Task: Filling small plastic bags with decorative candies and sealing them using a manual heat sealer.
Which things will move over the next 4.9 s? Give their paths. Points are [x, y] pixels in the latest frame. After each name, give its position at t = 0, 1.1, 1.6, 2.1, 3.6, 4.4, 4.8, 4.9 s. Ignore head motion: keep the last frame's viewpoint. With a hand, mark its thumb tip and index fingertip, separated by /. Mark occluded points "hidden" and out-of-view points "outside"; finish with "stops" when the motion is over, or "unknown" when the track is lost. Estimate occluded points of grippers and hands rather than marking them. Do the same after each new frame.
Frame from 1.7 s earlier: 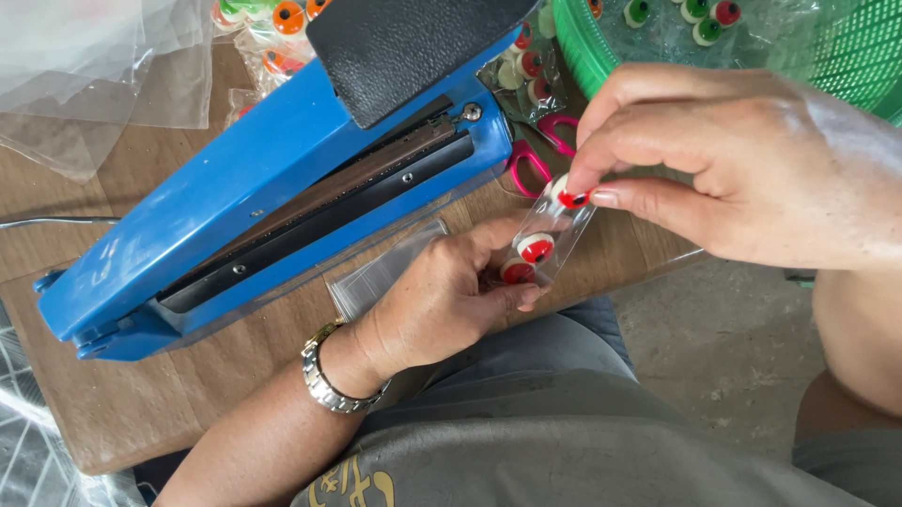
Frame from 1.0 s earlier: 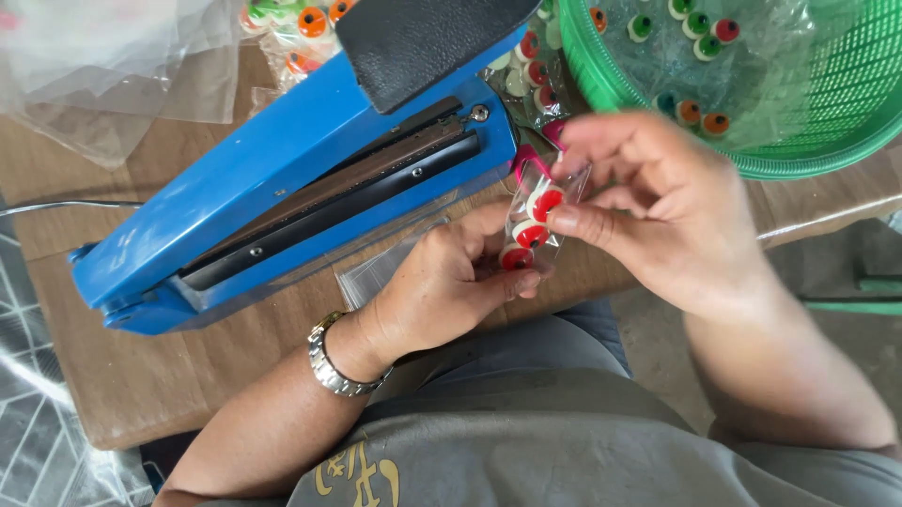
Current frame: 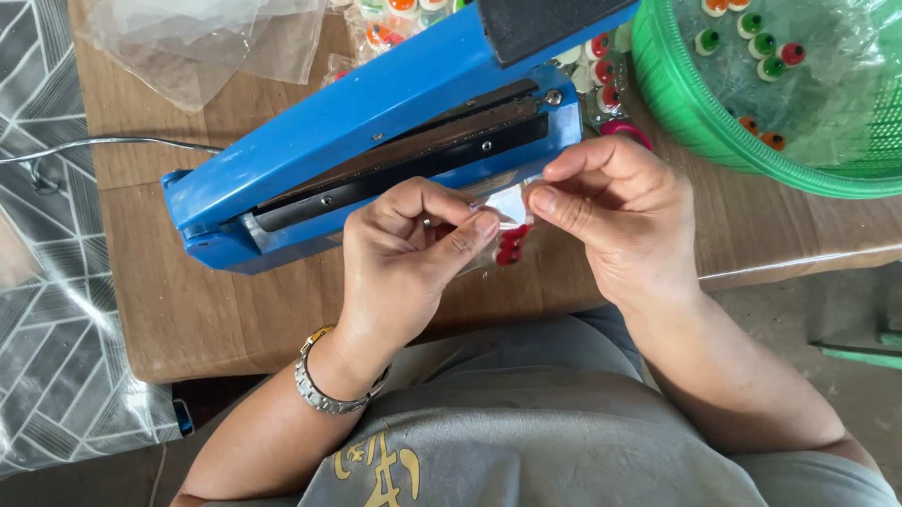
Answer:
clear bag of red eyeball candies: [507, 225] [434, 181] [441, 194] [441, 198] [441, 203] stops
red eyeball candy: [516, 230] [429, 161] [433, 170] [433, 176] stops
blue heat sealer with black-handled lever: [374, 127] hidden hidden [377, 163] [370, 162] [374, 159] [379, 138] [374, 128]
left hand: [493, 224]/[475, 225] [460, 221]/[481, 226] [463, 223]/[482, 229] [464, 229]/[484, 228] [469, 247]/[489, 252] [474, 256]/[497, 254] [473, 252]/[495, 262] [471, 255]/[497, 251]

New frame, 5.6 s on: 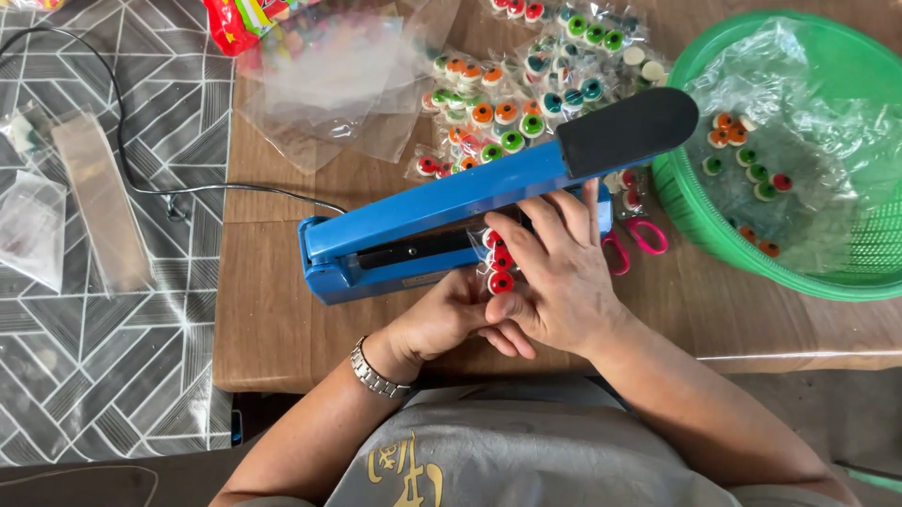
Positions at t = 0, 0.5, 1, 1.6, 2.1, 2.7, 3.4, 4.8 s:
clear bag of red eyeball candies: [498, 259] [500, 260] [498, 259] [597, 287] hidden hidden hidden hidden
red eyeball candy: [495, 238] [497, 238] [496, 238] [596, 271] hidden hidden hidden hidden
blue heat sealer with black-handled lever: [465, 197] [465, 197] [465, 197] [465, 197] [465, 197] [465, 197] [465, 197] [450, 217]
small clear plastic bag: hidden hidden hidden hidden hidden [518, 286] [628, 283] [492, 271]
left hand: [517, 311]/[533, 311] [518, 306]/[533, 317] [521, 307]/[533, 319] [540, 350]/[552, 329] [512, 298]/[514, 293] [529, 303]/[526, 305] [498, 288]/[501, 293] [505, 266]/[539, 282]
right hand: [482, 322]/[490, 214] [519, 279]/[533, 205] [508, 213]/[522, 224] [615, 263]/[631, 241] [706, 96]/[726, 85] [590, 294]/[584, 300] [693, 267]/[677, 274] [569, 112]/[576, 104]

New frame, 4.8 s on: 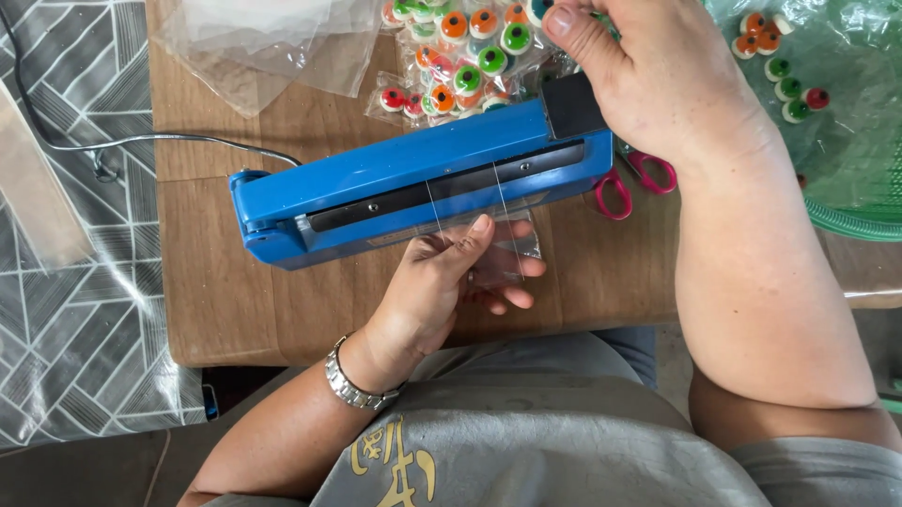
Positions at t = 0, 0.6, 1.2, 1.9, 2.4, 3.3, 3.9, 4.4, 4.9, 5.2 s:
blue heat sealer with black-handled lever: [420, 162] [419, 163] [416, 162] [420, 153] [437, 126] stops
small clear plastic bag: [472, 225] [471, 222] [469, 218] [470, 213] [474, 212] [518, 238] [523, 288] [563, 249] [590, 304] [580, 290]
left hand: [486, 219]/[527, 235] [486, 220]/[526, 234] [497, 235]/[519, 228] [498, 241]/[517, 232] [489, 238]/[519, 236] [509, 235]/[508, 229] [531, 280]/[507, 275] [511, 265]/[486, 265] [591, 291]/[586, 294] [592, 264]/[598, 280]
right hand: [562, 15]/[571, 4] [553, 36]/[549, 39] [556, 34]/[544, 47] outside/[584, 22] [575, 171]/[591, 116] [520, 265]/[527, 256] [533, 262]/[554, 261] [607, 248]/[614, 239] [610, 265]/[624, 274] [612, 244]/[643, 262]

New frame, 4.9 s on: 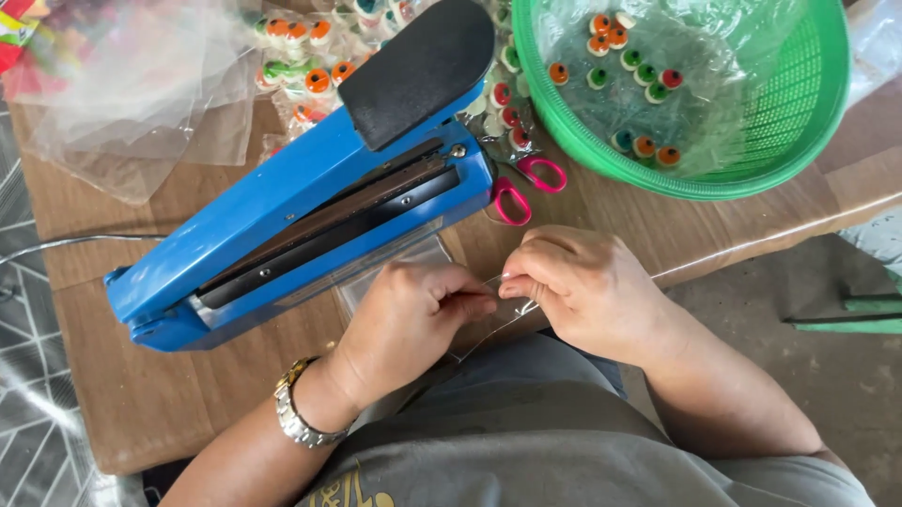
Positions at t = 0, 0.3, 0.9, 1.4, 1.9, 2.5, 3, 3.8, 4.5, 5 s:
small clear plastic bag: [493, 317] [485, 305] [473, 278] [472, 269] [473, 276] [470, 273] [468, 279] [474, 289] [486, 295] [491, 273]
green eyeball candy: [657, 93] [657, 93] [633, 91] [605, 89] [493, 224] [486, 234] [467, 251] [477, 273] [486, 291] [485, 269]
left hand: [493, 304]/[489, 308] [491, 278]/[500, 291] [472, 256]/[471, 255] [457, 253]/[472, 234] [461, 262]/[477, 252] [460, 250]/[467, 266] [482, 280]/[480, 244] [468, 281]/[470, 267] [485, 281]/[475, 279] [473, 266]/[495, 271]
right hand: [503, 276]/[516, 282] [503, 255]/[533, 266] [631, 105]/[663, 87] [600, 111]/[609, 75] [497, 222]/[482, 215] [484, 251]/[476, 222] [477, 248]/[472, 237] [458, 274]/[455, 265] [476, 263]/[469, 265] [486, 268]/[495, 259]

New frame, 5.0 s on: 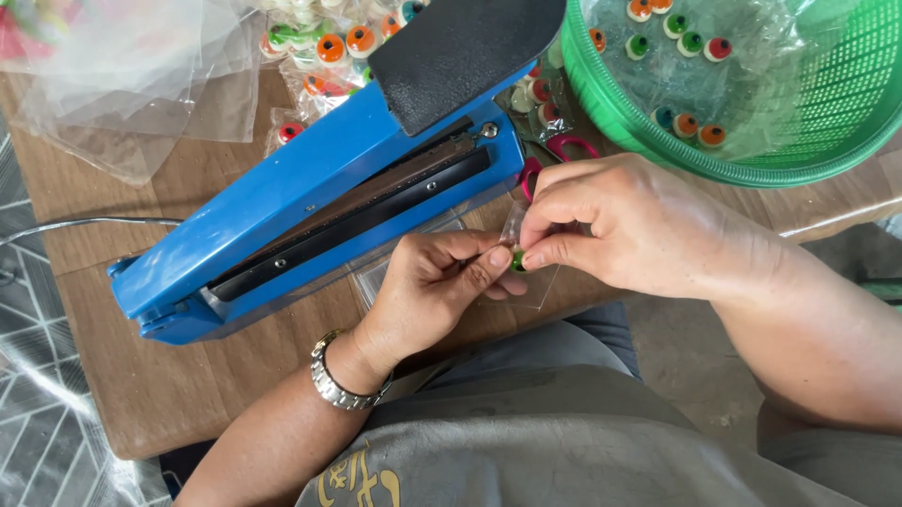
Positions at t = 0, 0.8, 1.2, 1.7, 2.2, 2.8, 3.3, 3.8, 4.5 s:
small clear plastic bag: [526, 265] [535, 280] [524, 294] [522, 292] [525, 270] [504, 262] [495, 257] [501, 265] [533, 259]
green eyeball candy: [519, 261] [517, 279] [517, 288] [515, 295] [524, 284] [503, 288] hidden hidden [522, 286]
left hand: [507, 257]/[529, 262] [527, 278]/[539, 269] [518, 276]/[521, 281] [519, 279]/[510, 233] [516, 277]/[533, 261] [512, 275]/[509, 268] [507, 268]/[512, 242] [515, 282]/[517, 240] [528, 311]/[533, 284]
right hand: [520, 259]/[531, 250] [524, 272]/[524, 269] [508, 262]/[511, 274] [507, 251]/[512, 268] [504, 241]/[515, 246] [484, 229]/[492, 236] [484, 235]/[492, 235] [500, 241]/[515, 248] [532, 241]/[565, 252]

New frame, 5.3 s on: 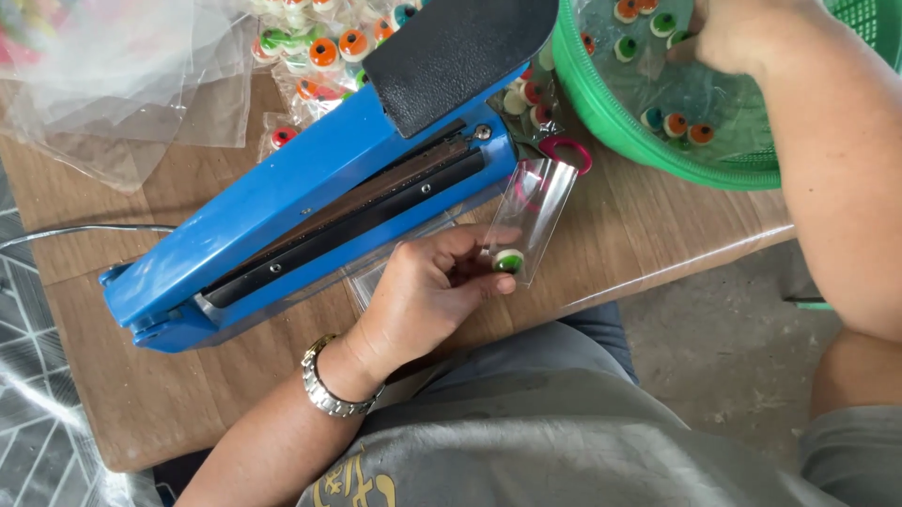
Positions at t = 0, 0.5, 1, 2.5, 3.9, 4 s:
small clear plastic bag: [528, 221] [538, 227] [533, 223] [515, 230] [502, 216] [498, 215]
green eyeball candy: [604, 132] [567, 178] [556, 176] [514, 219] [507, 231] [503, 231]
left hand: [512, 285]/[517, 235] [515, 288]/[519, 232] [512, 281]/[521, 220] [510, 273]/[512, 245] [502, 270]/[504, 232] [500, 269]/[503, 225]
right hand: [666, 53]/[679, 45] [587, 177]/[549, 176] [572, 163]/[563, 154] [537, 206]/[526, 164] unknown

